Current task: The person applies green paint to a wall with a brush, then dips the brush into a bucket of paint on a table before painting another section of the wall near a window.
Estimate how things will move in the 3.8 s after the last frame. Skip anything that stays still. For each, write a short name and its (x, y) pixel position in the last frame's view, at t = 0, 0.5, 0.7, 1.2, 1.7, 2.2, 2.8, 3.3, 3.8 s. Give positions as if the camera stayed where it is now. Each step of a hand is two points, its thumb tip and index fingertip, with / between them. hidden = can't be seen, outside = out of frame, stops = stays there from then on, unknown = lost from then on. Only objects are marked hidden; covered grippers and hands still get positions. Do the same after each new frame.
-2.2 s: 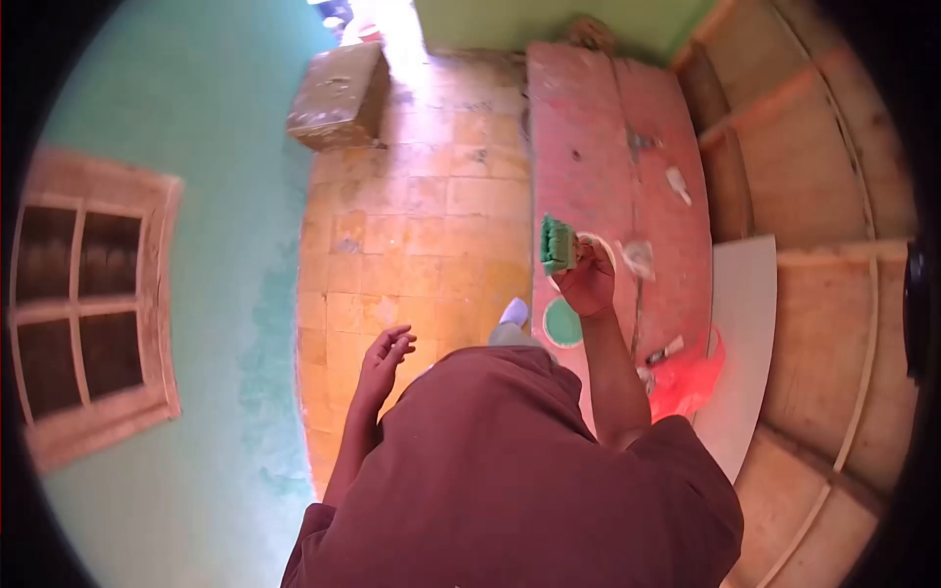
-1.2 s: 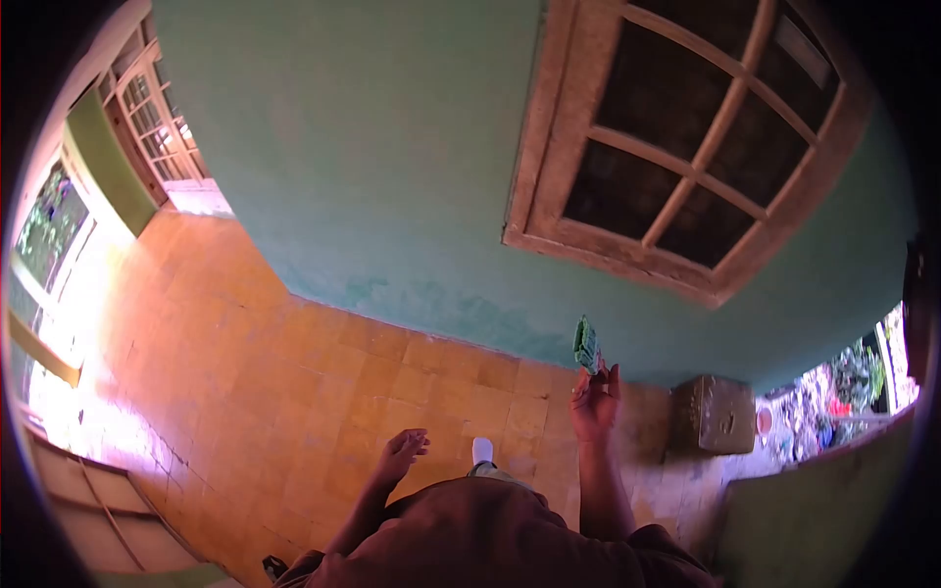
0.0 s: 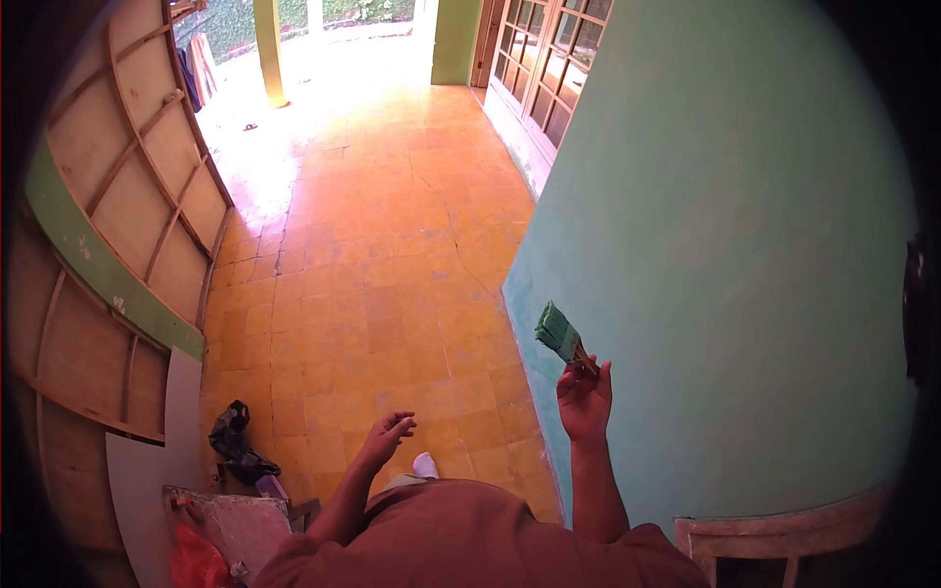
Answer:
wooden-handled paintbrush with green bristles: (569, 345) (547, 269) (546, 212) (542, 151) (527, 108) (513, 85) (557, 73) (599, 88) (598, 86)
left hand: (409, 419)/(413, 414) (427, 338)/(430, 340) (440, 280)/(441, 284) (455, 217)/(456, 222) (462, 144)/(464, 149) (459, 119)/(461, 124) (494, 93)/(495, 98) (534, 99)/(535, 104) (621, 90)/(629, 87)
right hand: (609, 363)/(596, 359) (574, 281)/(565, 273) (571, 221)/(564, 213) (564, 159)/(556, 149) (548, 115)/(539, 106) (530, 93)/(523, 86) (573, 80)/(566, 76) (604, 94)/(600, 90) (587, 80)/(591, 79)

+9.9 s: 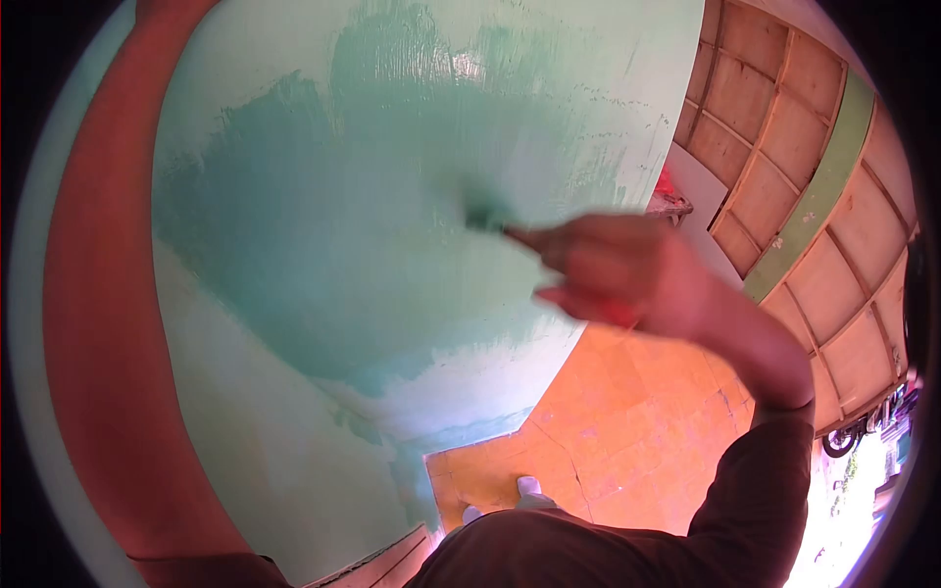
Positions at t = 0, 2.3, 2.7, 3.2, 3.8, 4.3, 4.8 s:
wooden-handled paintbrush with green bristles: (526, 238) (650, 60) (580, 282) (584, 226) (630, 140) (669, 147) (588, 310)
right hand: (545, 318)/(572, 302) (661, 150)/(691, 138) (601, 305)/(611, 292) (602, 291)/(621, 285) (646, 223)/(653, 195) (671, 207)/(677, 178) (606, 344)/(610, 324)

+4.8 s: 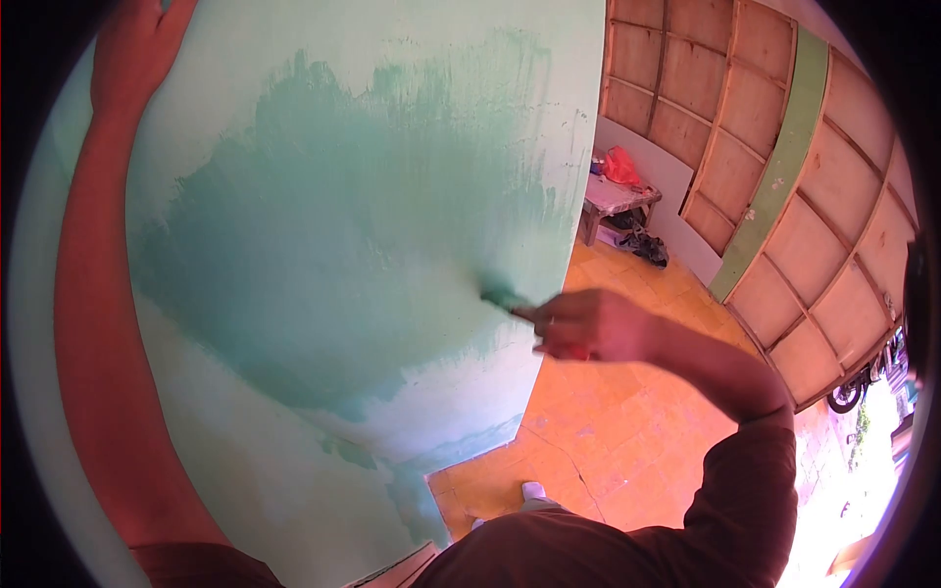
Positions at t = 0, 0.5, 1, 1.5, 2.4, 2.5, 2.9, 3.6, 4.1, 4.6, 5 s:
wooden-handled paintbrush with green bristles: (525, 313) (530, 262) (624, 108) (569, 287) (648, 141) (662, 119) (590, 354) (672, 347) (673, 268) (614, 232) (604, 180)
right hand: (548, 343)/(549, 324) (548, 319)/(560, 305) (630, 168)/(637, 150) (593, 315)/(599, 301) (647, 204)/(659, 191) (659, 179)/(675, 164) (598, 369)/(602, 362) (695, 339)/(687, 344) (700, 260)/(690, 264) (638, 217)/(631, 223) (627, 174)/(621, 177)

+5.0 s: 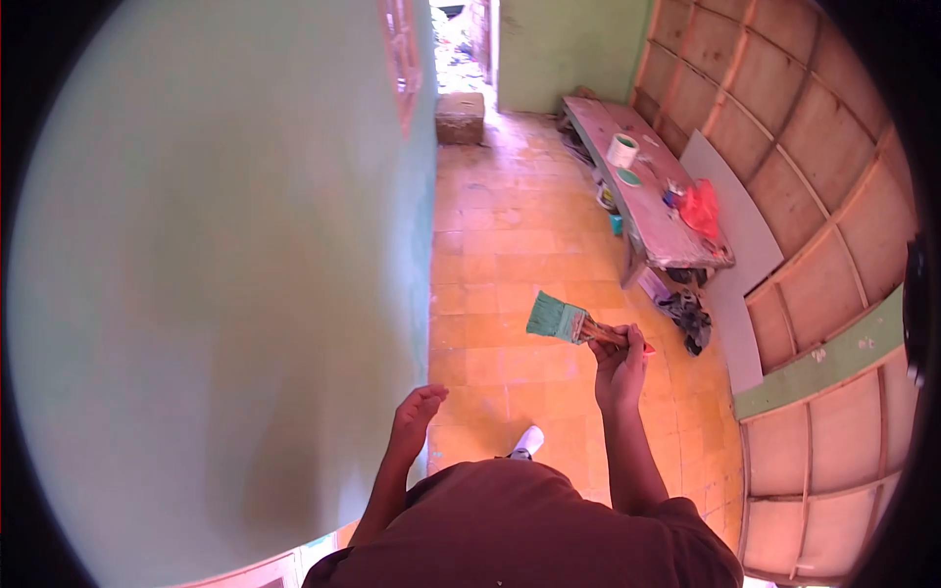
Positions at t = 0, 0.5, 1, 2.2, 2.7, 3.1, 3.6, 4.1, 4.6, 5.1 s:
wooden-handled paintbrush with green bristles: (582, 326) (621, 246) (602, 165) (655, 125) (658, 125) (637, 132) (626, 146) (626, 149) (641, 137) (639, 166)
left hand: (437, 401)/(444, 393) (519, 283)/(521, 280) (527, 158)/(528, 162) (608, 112)/(608, 118) (610, 98)/(610, 103) (603, 97)/(601, 101) (601, 104)/(599, 109) stops
right hand: (637, 331)/(620, 333) (658, 248)/(648, 249) (632, 171)/(620, 170) (671, 130)/(665, 128) (669, 126)/(667, 128) (641, 132)/(641, 134) (624, 143)/(625, 145) (629, 147)/(628, 149) (655, 138)/(651, 139) (641, 165)/(640, 168)

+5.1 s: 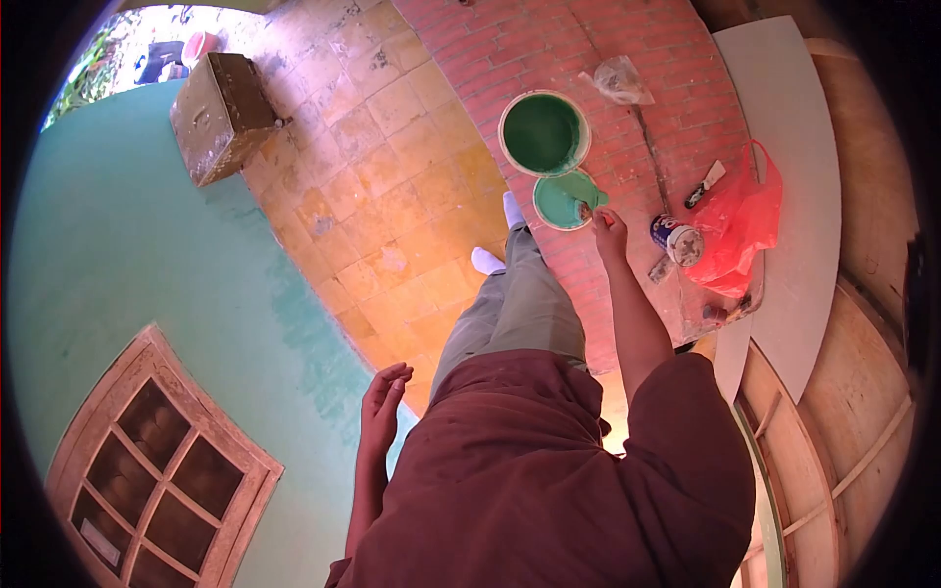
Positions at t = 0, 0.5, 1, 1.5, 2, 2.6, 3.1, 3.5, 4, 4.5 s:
wooden-handled paintbrush with green bristles: (591, 203) (584, 196) (579, 193) (576, 232) (320, 455) (309, 542) (382, 580) outside outside outside
left hand: (401, 382)/(404, 367) (407, 395)/(408, 381) (413, 405)/(416, 391) (410, 424)/(411, 407) (417, 505)/(413, 494) (416, 544)/(413, 537) (455, 561)/(455, 556) (510, 567)/(512, 563) (486, 566)/(486, 560) (490, 572)/(490, 567)
right hand: (596, 212)/(595, 209) (583, 204)/(585, 202) (575, 196)/(579, 195) (624, 226)/(610, 228) (328, 446)/(320, 462) (297, 535)/(304, 544) (367, 576)/(372, 580) outside outside outside

